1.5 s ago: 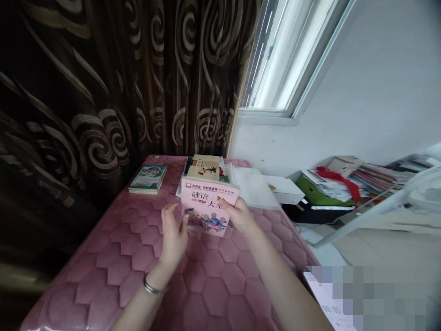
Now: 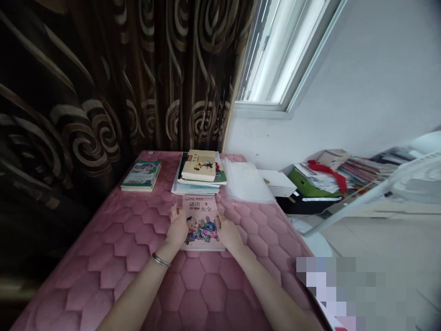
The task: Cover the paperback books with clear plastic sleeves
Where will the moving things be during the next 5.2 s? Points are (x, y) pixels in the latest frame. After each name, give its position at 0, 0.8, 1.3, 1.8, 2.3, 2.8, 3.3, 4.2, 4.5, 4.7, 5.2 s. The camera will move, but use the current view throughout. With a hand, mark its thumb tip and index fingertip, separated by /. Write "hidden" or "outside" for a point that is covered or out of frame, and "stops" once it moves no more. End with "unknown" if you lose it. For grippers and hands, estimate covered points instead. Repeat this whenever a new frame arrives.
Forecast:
left hand: (185, 221)/(186, 206) (193, 223)/(197, 211) (194, 227)/(198, 212) (193, 248)/(199, 243) (192, 250)/(195, 253) (187, 250)/(188, 256) (182, 250)/(185, 256) (189, 250)/(190, 256) (184, 250)/(185, 256) (182, 249)/(185, 254) (183, 228)/(180, 227)
right hand: (217, 218)/(216, 210) (215, 232)/(209, 220) (221, 249)/(213, 225) (221, 255)/(213, 230) (198, 255)/(198, 250) (209, 251)/(208, 254) (224, 250)/(219, 255) (203, 252)/(204, 253) (219, 250)/(216, 254) (223, 250)/(217, 253) (215, 241)/(220, 247)

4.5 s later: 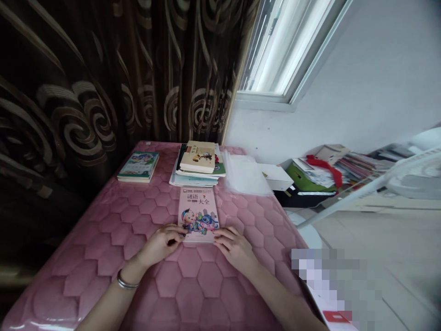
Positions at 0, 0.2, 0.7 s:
left hand: (181, 240)/(182, 246) (179, 239)/(182, 244) (180, 219)/(177, 218)
right hand: (216, 240)/(213, 244) (220, 241)/(214, 243) (211, 232)/(216, 238)

